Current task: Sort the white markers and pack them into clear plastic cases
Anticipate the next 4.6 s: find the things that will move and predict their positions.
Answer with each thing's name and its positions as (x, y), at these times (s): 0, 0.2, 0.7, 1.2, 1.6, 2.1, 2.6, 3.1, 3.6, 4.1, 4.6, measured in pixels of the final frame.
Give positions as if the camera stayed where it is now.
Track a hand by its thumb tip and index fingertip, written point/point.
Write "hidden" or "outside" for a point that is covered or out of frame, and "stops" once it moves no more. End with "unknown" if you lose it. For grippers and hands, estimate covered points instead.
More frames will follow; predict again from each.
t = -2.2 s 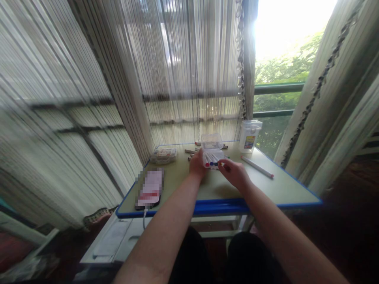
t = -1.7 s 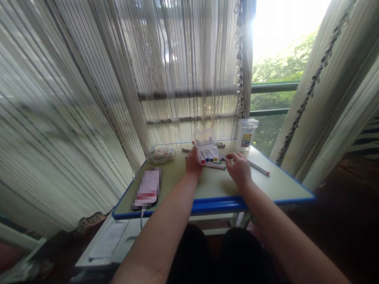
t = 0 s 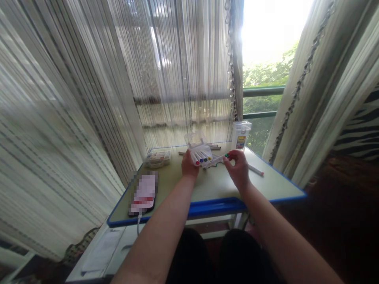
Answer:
white marker with green ends: (217, 161) (215, 161) (207, 171) stops
white marker with purple ends: hidden hidden hidden hidden (215, 164) (220, 157) (225, 152) (211, 158) (205, 160) stops
right hand: (224, 157)/(229, 154) (221, 160)/(224, 159) (213, 174)/(210, 168) (212, 166)/(210, 170) (219, 169)/(219, 168) (227, 155)/(226, 156) (241, 158)/(239, 157) (218, 163)/(219, 160) (205, 170)/(204, 165) (207, 168)/(205, 162) (217, 163)/(212, 159)

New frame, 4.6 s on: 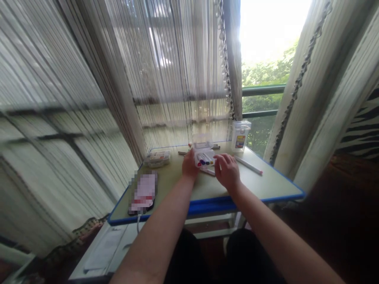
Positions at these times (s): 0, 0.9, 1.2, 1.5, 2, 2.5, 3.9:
clear plastic marker case with open lid: (204, 155) (198, 152) (198, 152) (197, 151) (198, 151) (196, 151) (203, 154)
white marker with purple ends: (202, 160) (196, 156) (196, 156) (195, 156) (197, 157) (194, 155) hidden
white marker with colored ends: hidden hidden hidden hidden (217, 159) (214, 158) (205, 159)
right hand: (216, 162)/(211, 159) (209, 165)/(206, 159) (208, 164)/(207, 161) (211, 163)/(210, 165) (222, 166)/(222, 167) (223, 160)/(221, 158) (211, 165)/(208, 159)

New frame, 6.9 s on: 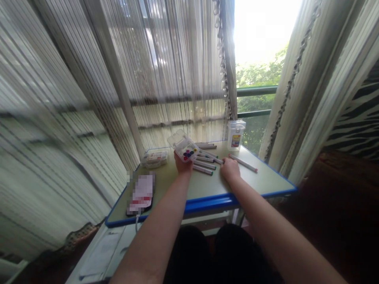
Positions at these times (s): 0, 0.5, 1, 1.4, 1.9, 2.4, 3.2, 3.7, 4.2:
clear plastic marker case with open lid: (185, 148) (191, 150) (190, 149) (191, 151) (193, 151) (198, 153) (202, 155) stops
white marker with teal ends: (214, 159) (218, 154) (223, 149) (219, 148) (222, 156) (226, 153) (207, 157) stops
left hand: (190, 155)/(182, 148) (193, 155)/(186, 149) (193, 156)/(185, 149) (192, 156)/(187, 150) (193, 157)/(187, 151) (196, 157)/(190, 150) (200, 159)/(195, 150) stops
right hand: (223, 164)/(221, 162) (228, 155)/(227, 154) (225, 153)/(225, 150) (234, 154)/(232, 148) (240, 154)/(238, 150) (246, 154)/(245, 151) (211, 164)/(208, 158) (215, 162)/(212, 157) (216, 164)/(214, 159)

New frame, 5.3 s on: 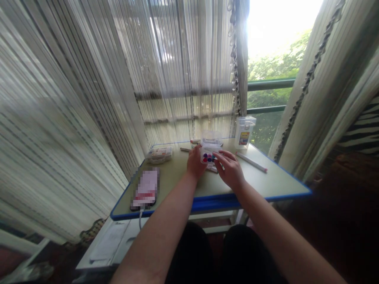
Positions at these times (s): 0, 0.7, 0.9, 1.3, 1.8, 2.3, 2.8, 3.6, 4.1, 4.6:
right hand: (216, 162)/(211, 154) (216, 163)/(213, 154) (216, 162)/(214, 155) (218, 162)/(215, 156) (217, 163)/(216, 153) (218, 162)/(220, 151) (211, 167)/(209, 156) (212, 166)/(210, 154) (209, 169)/(205, 156) (210, 170)/(203, 158)

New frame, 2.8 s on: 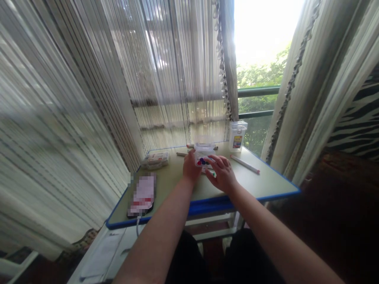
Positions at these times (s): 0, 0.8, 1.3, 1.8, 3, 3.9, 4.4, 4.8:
clear plastic marker case with open lid: (205, 154) (204, 156) (205, 154) (205, 153) (197, 152) stops
left hand: (202, 159)/(197, 152) (202, 160)/(196, 153) (201, 160)/(197, 153) (200, 161)/(197, 153) (194, 155)/(188, 149) (196, 157)/(192, 150) stops
right hand: (207, 171)/(204, 160) (208, 170)/(205, 158) (205, 173)/(200, 161) (206, 174)/(198, 162) (215, 167)/(215, 162) (223, 171)/(217, 164) (223, 172)/(217, 168) (222, 169)/(215, 163)

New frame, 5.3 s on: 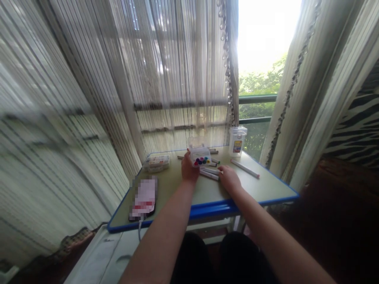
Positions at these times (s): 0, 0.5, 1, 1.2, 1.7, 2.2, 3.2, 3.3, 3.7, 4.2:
white marker with green ends: (212, 170) (219, 165) (218, 161) (217, 161) (217, 165) (223, 157) (222, 161) (221, 160) (217, 161) (215, 162)
right hand: (220, 172)/(217, 170) (226, 163)/(227, 159) (223, 165)/(223, 160) (221, 166)/(221, 161) (217, 167)/(216, 164) (231, 163)/(232, 161) (238, 166)/(239, 165) (236, 166)/(237, 165) (225, 167)/(226, 166) (219, 170)/(217, 164)

